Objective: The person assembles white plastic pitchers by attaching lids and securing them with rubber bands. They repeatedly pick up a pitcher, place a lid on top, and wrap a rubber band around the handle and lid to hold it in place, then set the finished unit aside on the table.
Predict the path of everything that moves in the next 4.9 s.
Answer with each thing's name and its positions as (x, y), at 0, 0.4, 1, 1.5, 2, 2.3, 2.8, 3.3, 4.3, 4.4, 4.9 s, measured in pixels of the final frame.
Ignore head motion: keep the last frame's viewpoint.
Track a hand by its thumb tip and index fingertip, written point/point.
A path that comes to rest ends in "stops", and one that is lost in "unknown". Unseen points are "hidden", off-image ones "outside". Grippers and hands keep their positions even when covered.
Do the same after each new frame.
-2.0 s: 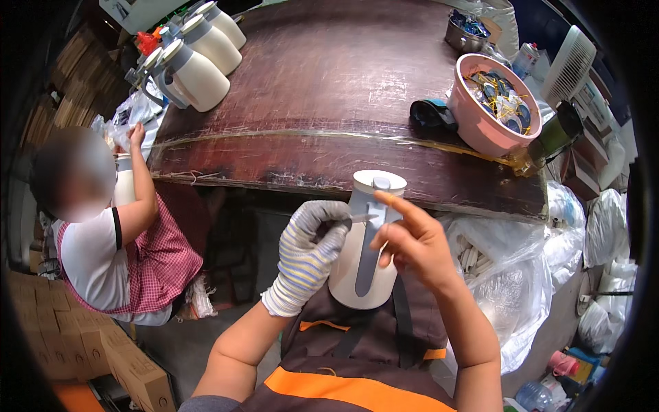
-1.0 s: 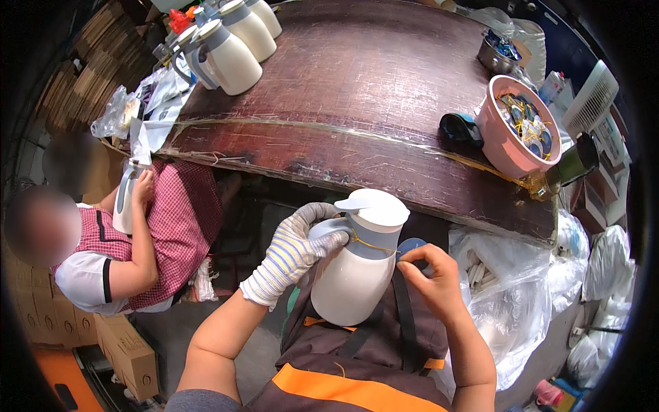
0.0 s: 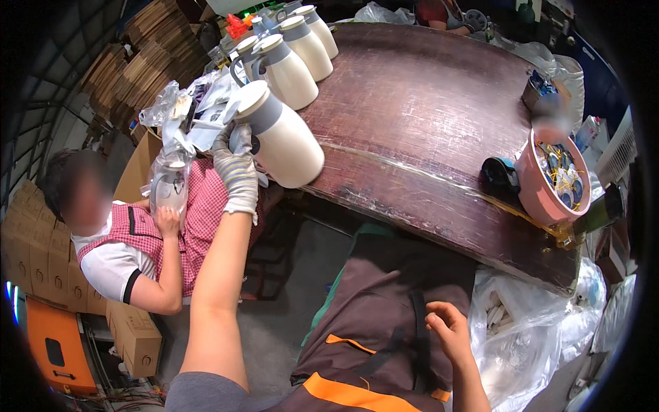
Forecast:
white pitcher with grey handle: (280, 137) (259, 106) stops
round blue tag with yellow band: (273, 130) (243, 106) (243, 106) (243, 106) hidden hidden hidden hidden hidden hidden hidden
white pitcher with grey handle: hidden hidden (450, 34) (450, 34) (409, 145) (406, 175) (393, 268) (414, 294) (426, 291) (426, 292) (412, 298)
white pitcher lid: hidden hidden hidden hidden hidden hidden hidden hidden (497, 317) (493, 310) (452, 282)
left hand: (245, 127)/(230, 123) (278, 133)/(252, 126) (331, 158)/(323, 147) (343, 163)/(336, 152) (329, 149)/(329, 145) (395, 255)/(399, 233) (376, 277)/(383, 257) (409, 298)/(416, 285) (417, 302)/(423, 289) (419, 303)/(424, 291) (410, 307)/(416, 292)
right hand: (430, 317)/(429, 307) (432, 313)/(430, 306) (445, 295)/(435, 296) (448, 140)/(465, 100) (450, 180)/(471, 147) (391, 254)/(400, 237) (487, 328)/(486, 324) (480, 351)/(492, 359) (483, 325)/(509, 299) (477, 319)/(504, 288) (432, 304)/(456, 258)

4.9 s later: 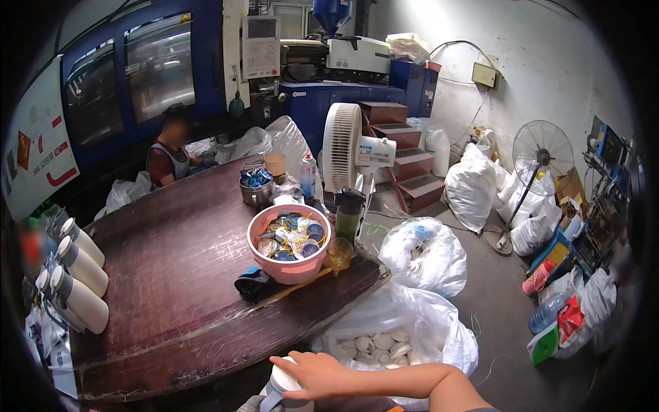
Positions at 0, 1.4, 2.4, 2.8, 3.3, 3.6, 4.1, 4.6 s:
white pitcher with grey handle: (288, 400) outside outside outside (265, 389) (262, 385) (264, 389) (268, 388)
white pitcher lid: (286, 373) outside outside (287, 382) (236, 356) (232, 353) (232, 355) (238, 354)
round blue tag with yellow band: hidden hidden hidden hidden hidden (315, 246) (288, 315) (266, 379)
left hand: (282, 407)/(275, 397) (286, 381)/(285, 370) (269, 391)/(264, 380) outside/(302, 399) (274, 388)/(280, 387) (266, 384)/(272, 386) (233, 388)/(255, 386) (258, 390)/(257, 385)
right hand: (291, 393)/(273, 360) outside outside (297, 400)/(271, 380) (310, 247)/(309, 246) (321, 245)/(318, 240) (302, 314)/(293, 301) (272, 373)/(266, 373)

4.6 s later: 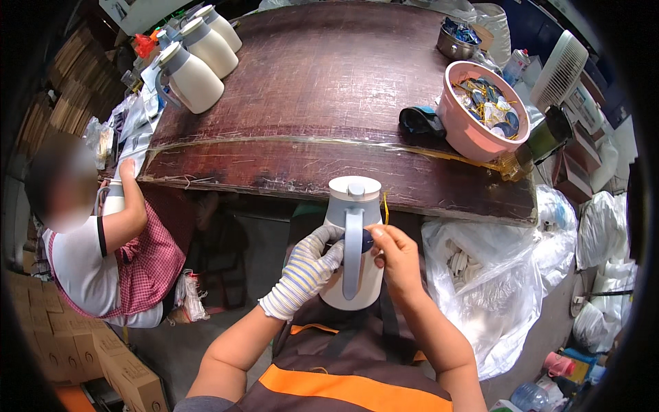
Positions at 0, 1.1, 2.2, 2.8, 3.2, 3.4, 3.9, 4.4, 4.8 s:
white pitcher with grey handle: (353, 245) (351, 243) (190, 146) (157, 117) stops
white pitcher lid: (354, 187) (358, 183) (155, 111) (126, 95) stops
round blue tag with yellow band: (368, 239) (400, 187) (145, 148) (131, 110) hidden hidden hidden hidden hidden
left hand: (343, 243)/(346, 235) (346, 239)/(341, 221) (158, 147)/(143, 143) (245, 152)/(228, 143) (250, 150)/(245, 144) (251, 153)/(245, 146) (248, 153)/(241, 146) (240, 154)/(234, 146) (247, 152)/(242, 144)
right hand: (376, 232)/(366, 228) (386, 208)/(401, 206) (379, 268)/(379, 265) (405, 254)/(404, 258) (396, 261)/(400, 259) (390, 263)/(396, 256) (389, 261)/(394, 256) (383, 262)/(387, 255) (388, 265)/(386, 259)

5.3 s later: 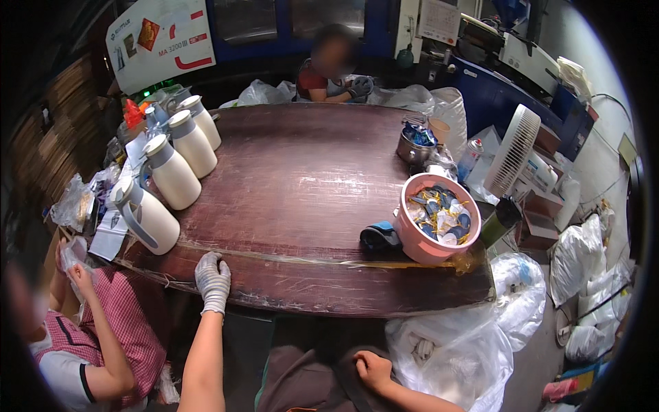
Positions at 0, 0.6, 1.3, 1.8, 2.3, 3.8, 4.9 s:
white pitcher with grey handle: hidden (354, 85) (354, 85) (354, 85) (305, 162) (375, 345) (309, 381)
left hand: (223, 263)/(218, 256) (221, 261)/(219, 255) (219, 265)/(218, 257) (233, 262)/(225, 251) (235, 268)/(232, 261) (356, 363)/(355, 353) (338, 344)/(340, 330)
right hand: (359, 360)/(357, 357) (361, 358)/(358, 356) (361, 360)/(358, 358) (361, 322)/(363, 310) (296, 148)/(302, 123) (412, 350)/(431, 341) (341, 410)/(322, 394)

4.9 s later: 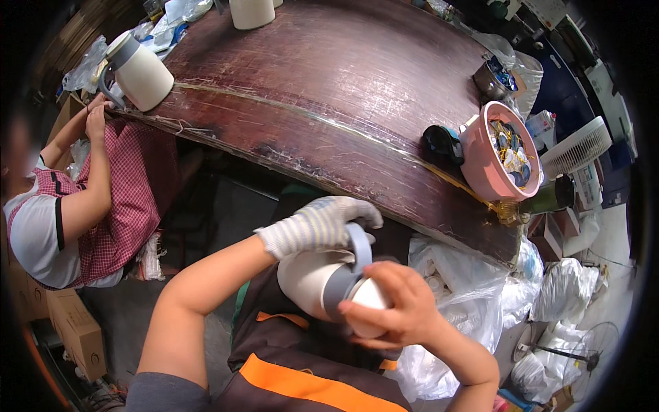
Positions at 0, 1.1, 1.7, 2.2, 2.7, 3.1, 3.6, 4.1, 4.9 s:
white pitcher with grey handle: (321, 283) (353, 287) (374, 242) (363, 243) (358, 245) (360, 245) (365, 244) (354, 256) (214, 36)
white pitcher lid: (369, 307) (402, 267) (390, 191) (382, 188) (384, 191) (389, 188) (393, 193) (388, 199) (200, 4)
round blue tag with yellow band: hidden hidden (515, 172) (496, 196) (390, 243) (341, 202) (401, 241) (410, 258) (206, 38)
left hand: (369, 245)/(376, 227) (351, 297)/(356, 286) (377, 257)/(377, 260) (343, 208)/(362, 241) (355, 244)/(357, 235) (328, 199)/(327, 197) (375, 266)/(379, 242) (340, 243)/(339, 241) (218, 67)/(194, 65)
right hand: (355, 335)/(345, 308) (383, 286)/(386, 242) (509, 183)/(510, 178) (487, 208)/(491, 190) (386, 235)/(375, 234) (415, 238)/(398, 225) (385, 237)/(394, 229) (395, 269)/(396, 264) (408, 247)/(411, 231)

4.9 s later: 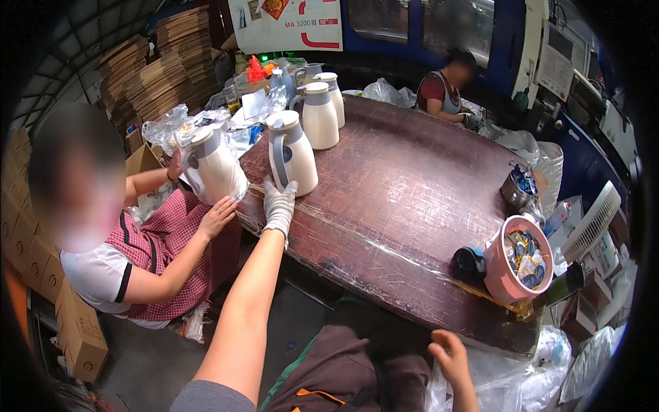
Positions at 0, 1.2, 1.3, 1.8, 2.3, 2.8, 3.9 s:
white pitcher with grey handle: (292, 154) (285, 130) stops
white pitcher lid: (282, 121) (274, 99) stops
round blue tag with yellow band: (285, 153) (272, 125) (272, 125) (272, 125) hidden hidden hidden
left hand: (295, 185)/(274, 176) (312, 230)/(306, 220) stops
right hand: (431, 346)/(436, 334) (458, 303)/(461, 299) stops

